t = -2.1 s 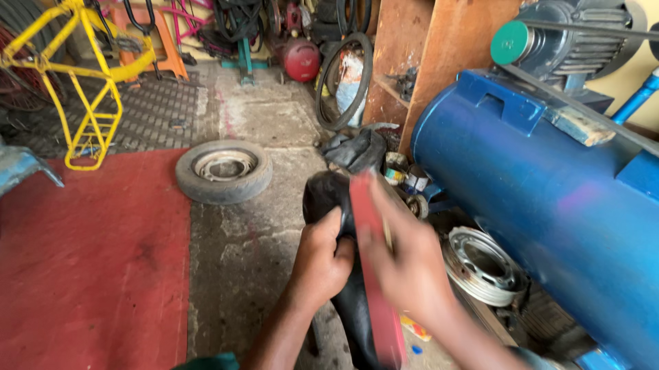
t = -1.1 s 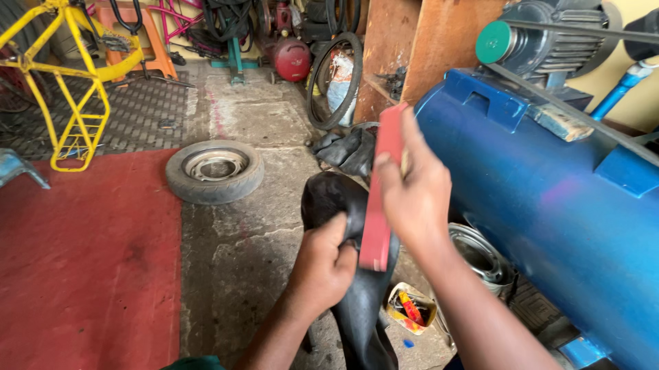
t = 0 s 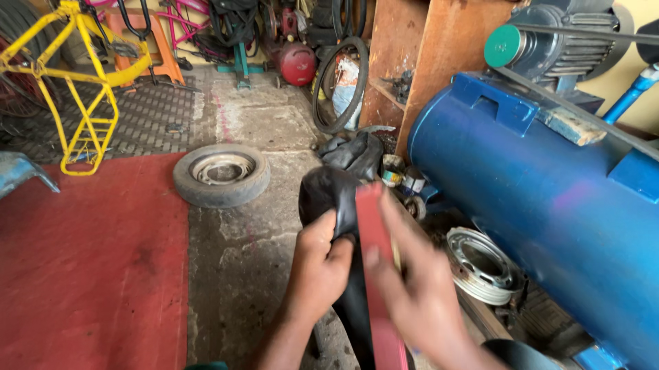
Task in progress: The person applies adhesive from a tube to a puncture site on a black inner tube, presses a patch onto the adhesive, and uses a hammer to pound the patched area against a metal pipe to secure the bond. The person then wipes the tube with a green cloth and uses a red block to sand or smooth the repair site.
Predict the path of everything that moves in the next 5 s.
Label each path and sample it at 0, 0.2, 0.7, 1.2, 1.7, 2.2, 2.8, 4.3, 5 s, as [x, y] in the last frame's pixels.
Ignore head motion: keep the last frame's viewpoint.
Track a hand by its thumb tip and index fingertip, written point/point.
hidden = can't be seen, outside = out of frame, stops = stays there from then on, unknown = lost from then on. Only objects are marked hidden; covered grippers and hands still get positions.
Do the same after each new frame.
black rubber inner tube: [348, 262] [359, 265] [355, 255] [352, 260] [358, 259] [363, 256] [348, 269] [356, 270] [359, 262]
red sanding block: [379, 283] [390, 178] [396, 196] [376, 268] [383, 248] [407, 203] [370, 211] [384, 283] [386, 203]
left hand: [344, 239]/[359, 223] [349, 232]/[362, 218] [350, 233]/[360, 213] [345, 237]/[357, 204] [352, 237]/[363, 210] [352, 233]/[354, 209] [351, 235]/[355, 223] [352, 236]/[356, 219] [354, 237]/[351, 227]
right hand: [379, 231]/[393, 174] [390, 143]/[418, 100] [396, 163]/[417, 119] [369, 239]/[376, 183] [374, 225]/[385, 168] [408, 174]/[414, 154] [363, 181]/[377, 132] [381, 239]/[388, 182] [383, 174]/[401, 124]

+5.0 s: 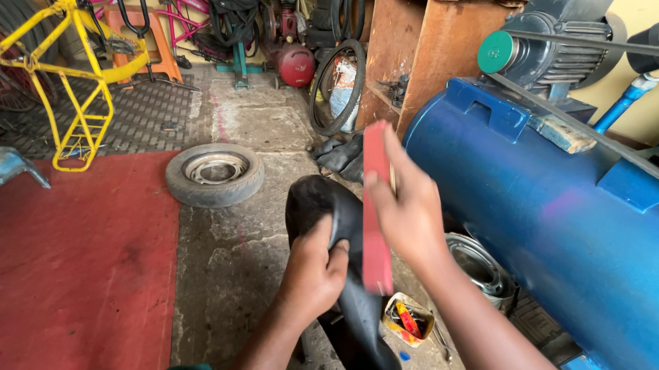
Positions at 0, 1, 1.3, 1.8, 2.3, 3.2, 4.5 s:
black rubber inner tube: [350, 267] [345, 267] [356, 259] [347, 266] [348, 258] [369, 257] [352, 274]
red sanding block: [377, 209] [364, 274] [408, 182] [390, 227] [385, 205] [414, 228] [404, 223]
left hand: [345, 242]/[342, 232] [339, 245]/[343, 206] [342, 236]/[341, 197] [333, 236]/[333, 220] [341, 237]/[345, 216] [361, 245]/[369, 226] [344, 242]/[349, 228]
right hand: [374, 180]/[392, 131] [359, 248]/[364, 191] [410, 145]/[423, 116] [378, 194]/[375, 158] [384, 173]/[401, 130] [408, 192]/[409, 170] [395, 192]/[384, 178]

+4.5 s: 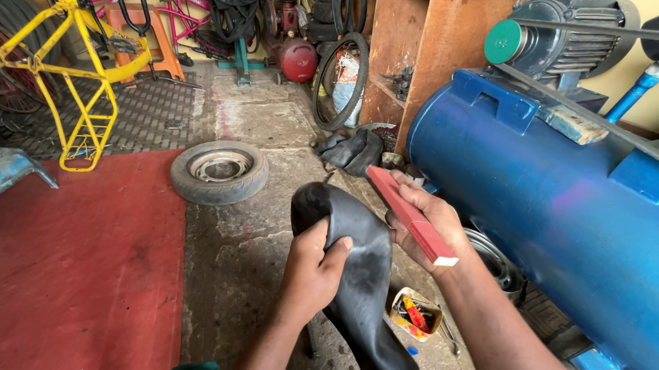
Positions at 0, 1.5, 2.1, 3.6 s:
black rubber inner tube: [358, 269] [360, 265] [351, 256] [364, 263]
red sanding block: [411, 216] [370, 200] [384, 261] [378, 184]
left hand: [349, 237]/[354, 223] [341, 247]/[357, 205] [342, 236]/[350, 206] [350, 245]/[363, 216]
right hand: [400, 185]/[390, 170] [375, 176]/[394, 134] [390, 192]/[407, 143] [383, 162]/[401, 124]

